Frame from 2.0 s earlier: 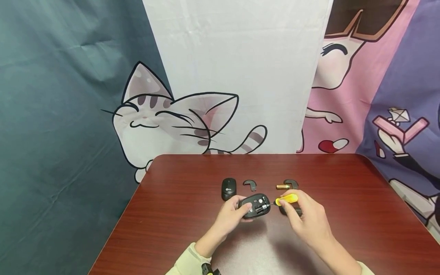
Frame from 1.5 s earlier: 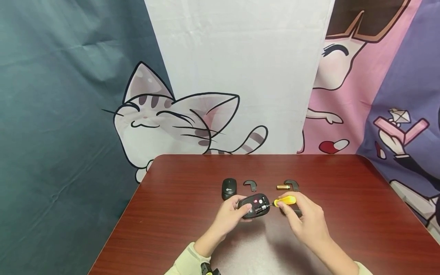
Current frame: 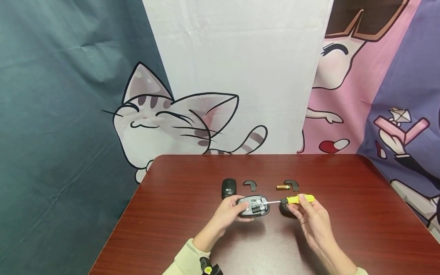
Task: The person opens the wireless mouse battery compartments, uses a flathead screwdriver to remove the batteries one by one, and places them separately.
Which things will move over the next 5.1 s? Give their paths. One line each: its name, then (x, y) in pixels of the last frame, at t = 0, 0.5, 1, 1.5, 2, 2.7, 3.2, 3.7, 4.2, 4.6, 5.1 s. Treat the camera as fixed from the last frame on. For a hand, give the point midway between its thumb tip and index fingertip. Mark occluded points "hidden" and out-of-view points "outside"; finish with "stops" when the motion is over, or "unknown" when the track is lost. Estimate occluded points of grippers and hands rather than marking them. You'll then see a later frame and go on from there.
yellow-handled flathead screwdriver: (288, 200) (286, 195) (294, 194) (294, 191) (311, 190) (324, 191) (325, 195) (325, 198) stops
right hand: (300, 197) (298, 194) (303, 194) (303, 197) (316, 192) (328, 195) (328, 197) (328, 200) (328, 204) (328, 206) (327, 199)

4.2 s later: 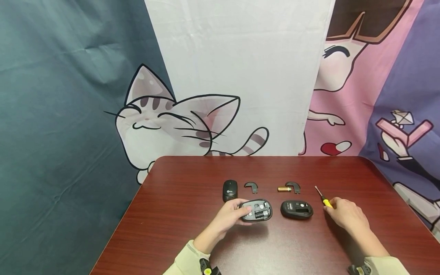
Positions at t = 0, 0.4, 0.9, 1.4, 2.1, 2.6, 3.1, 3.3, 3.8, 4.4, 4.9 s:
right hand: (330, 207) (329, 208) (329, 201) (315, 200) (298, 205) (288, 210) (278, 214) (275, 215) (270, 216) stops

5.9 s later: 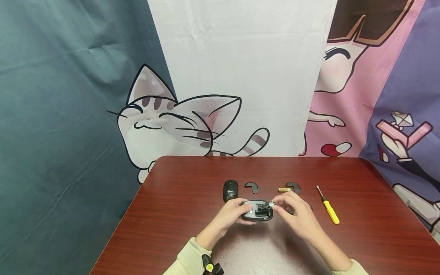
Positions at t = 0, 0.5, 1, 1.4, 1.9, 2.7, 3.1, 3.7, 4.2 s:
black and silver battery: (265, 205) (264, 200) (264, 195) (265, 193) (266, 189) (265, 186) stops
right hand: (274, 207) (272, 202) (271, 197) (271, 194) (272, 190) (271, 186) stops

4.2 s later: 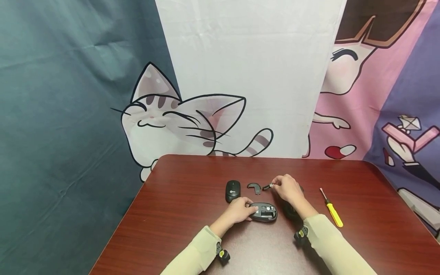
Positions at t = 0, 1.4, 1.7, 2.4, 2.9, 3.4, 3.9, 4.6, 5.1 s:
left hand: (256, 208) (249, 196) (241, 191) (230, 192) (229, 193) (230, 194) (230, 188) (234, 186) (237, 187)
right hand: (274, 187) (271, 187) (262, 184) (240, 192) (236, 195) (234, 194) (233, 191) (238, 185) (243, 188)

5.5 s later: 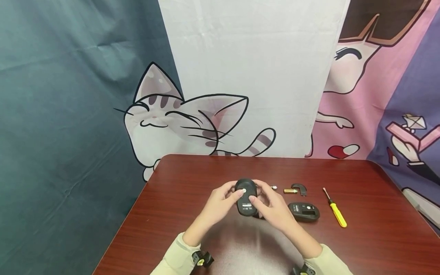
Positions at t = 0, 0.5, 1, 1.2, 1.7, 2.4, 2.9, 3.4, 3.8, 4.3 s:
black wireless mouse: (246, 197) (250, 203) (252, 210) (252, 212) (254, 213) (254, 212) (252, 213) (251, 213) (247, 214) (243, 219)
black curved battery cover: (246, 186) (250, 189) (254, 196) (254, 198) (256, 198) (255, 199) (254, 198) (253, 196) (248, 191) (241, 184)
left hand: (242, 189) (247, 193) (249, 195) (250, 198) (250, 197) (250, 204) (250, 204) (249, 205) (246, 206) (242, 210)
right hand: (249, 191) (252, 194) (254, 201) (255, 203) (257, 204) (258, 202) (257, 200) (255, 199) (252, 195) (244, 187)

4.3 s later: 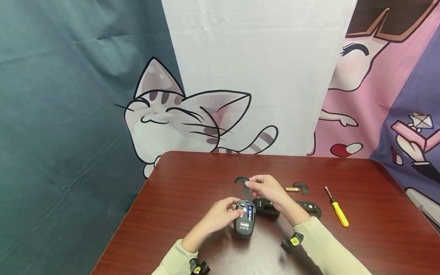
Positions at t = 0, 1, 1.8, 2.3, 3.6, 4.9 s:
black wireless mouse: (245, 218) (239, 220) (239, 221) (239, 221) (234, 207) (236, 203)
left hand: (244, 209) (239, 211) (239, 211) (238, 213) (233, 198) (234, 200)
right hand: (246, 186) (240, 185) (243, 188) (242, 189) (280, 185) (334, 199)

